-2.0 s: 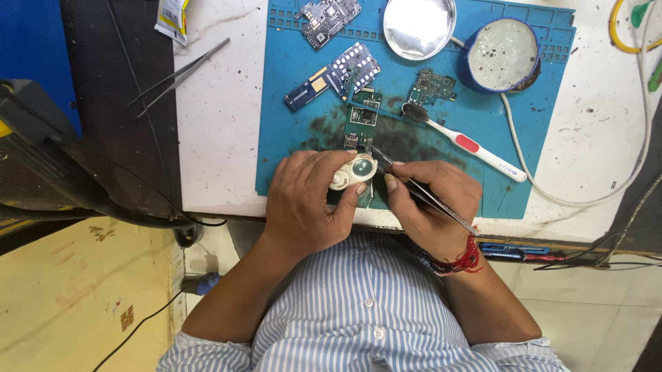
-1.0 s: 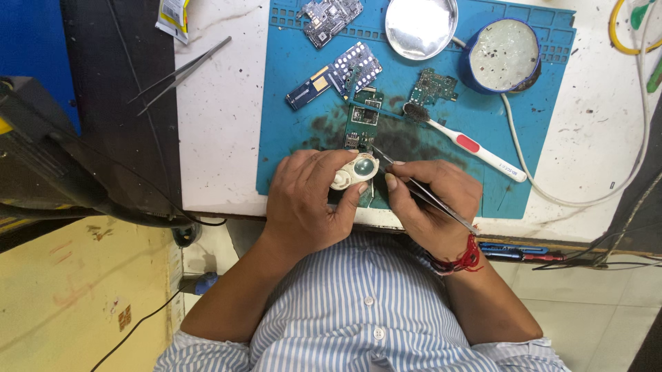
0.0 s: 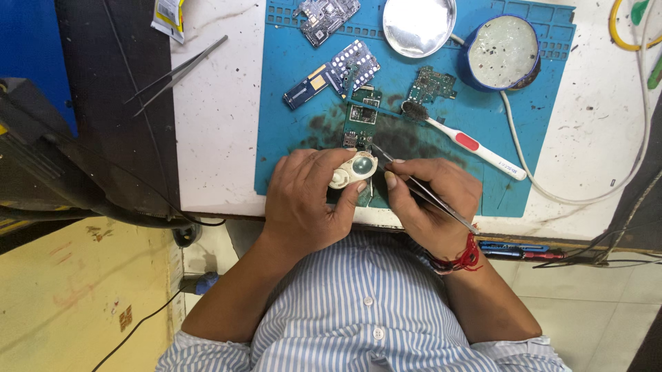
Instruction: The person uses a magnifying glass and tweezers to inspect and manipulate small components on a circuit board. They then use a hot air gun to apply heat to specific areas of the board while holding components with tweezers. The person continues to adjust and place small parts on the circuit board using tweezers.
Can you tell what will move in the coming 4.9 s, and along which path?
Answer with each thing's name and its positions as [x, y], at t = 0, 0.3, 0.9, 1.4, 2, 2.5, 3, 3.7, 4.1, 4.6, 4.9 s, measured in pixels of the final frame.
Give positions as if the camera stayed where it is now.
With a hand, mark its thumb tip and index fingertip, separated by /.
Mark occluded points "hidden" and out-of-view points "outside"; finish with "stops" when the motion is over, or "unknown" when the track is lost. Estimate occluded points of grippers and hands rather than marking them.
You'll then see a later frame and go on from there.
steel tweezers: [425, 188] [424, 189] [423, 190] [414, 171] [451, 153] [435, 139] [439, 139] [439, 136] [436, 124] stops
right hand: [392, 174]/[398, 162] [391, 175]/[398, 164] [389, 177]/[396, 164] [398, 168]/[406, 150] [415, 154]/[415, 143] [403, 147]/[403, 136] [406, 147]/[403, 134] [405, 143]/[403, 132] [405, 137]/[402, 126] stops

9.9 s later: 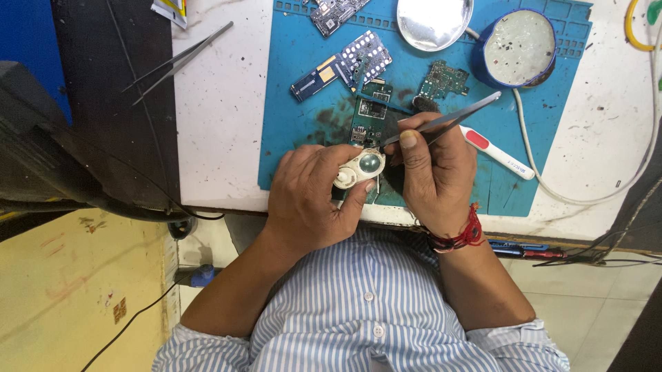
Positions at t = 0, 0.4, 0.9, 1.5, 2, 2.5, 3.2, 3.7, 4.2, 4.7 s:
small white magnifying loupe: [361, 168] [360, 167] [360, 168] [360, 169] [360, 170] [359, 170] [357, 172] [295, 145] [290, 148] [317, 160]
left hand: [368, 182]/[356, 153] [367, 183]/[358, 153] [366, 182]/[357, 152] [368, 183]/[357, 152] [366, 184]/[357, 154] [365, 184]/[356, 155] [365, 185]/[356, 156] [305, 160]/[291, 126] [299, 166]/[286, 129] [328, 175]/[314, 140]

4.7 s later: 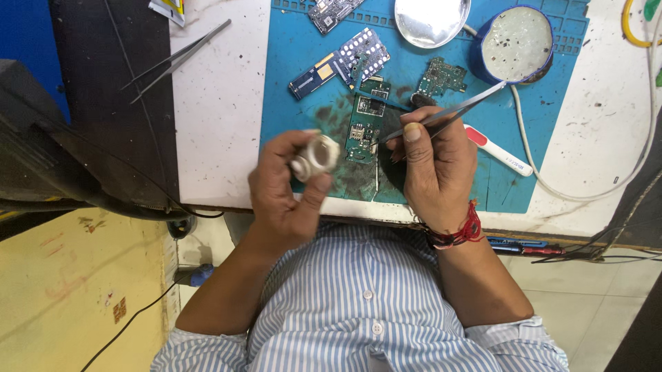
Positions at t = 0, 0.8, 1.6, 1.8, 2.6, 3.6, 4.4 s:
small white magnifying loupe: [316, 158] [364, 189] stops
left hand: [327, 173]/[312, 138] [363, 195]/[361, 167] stops

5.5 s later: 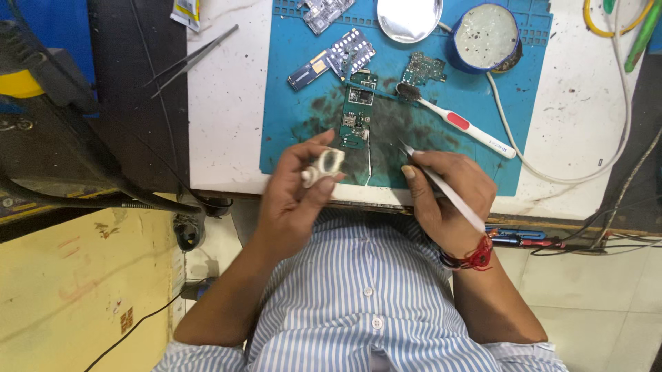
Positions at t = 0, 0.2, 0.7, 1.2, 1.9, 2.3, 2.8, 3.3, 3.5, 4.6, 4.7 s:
small white magnifying loupe: [324, 166] [348, 173] [304, 154] [304, 155] [360, 149] [364, 155] stops
steel tweezers: [444, 187] [454, 189] [384, 140] [452, 171] [430, 171] [432, 179] stops
long green circuit board: [359, 110] [359, 110] [349, 112] [342, 122] stops
left hand: [328, 180]/[327, 152] [344, 182]/[355, 160] [312, 168]/[296, 137] [313, 168]/[297, 137] [366, 165]/[356, 128] [372, 170]/[360, 135] stops
right hand: [409, 168]/[420, 158] [421, 164]/[429, 152] [360, 143]/[368, 117] [432, 147]/[429, 123] [401, 160]/[411, 136] [404, 163]/[416, 147] [402, 166]/[411, 157] stops

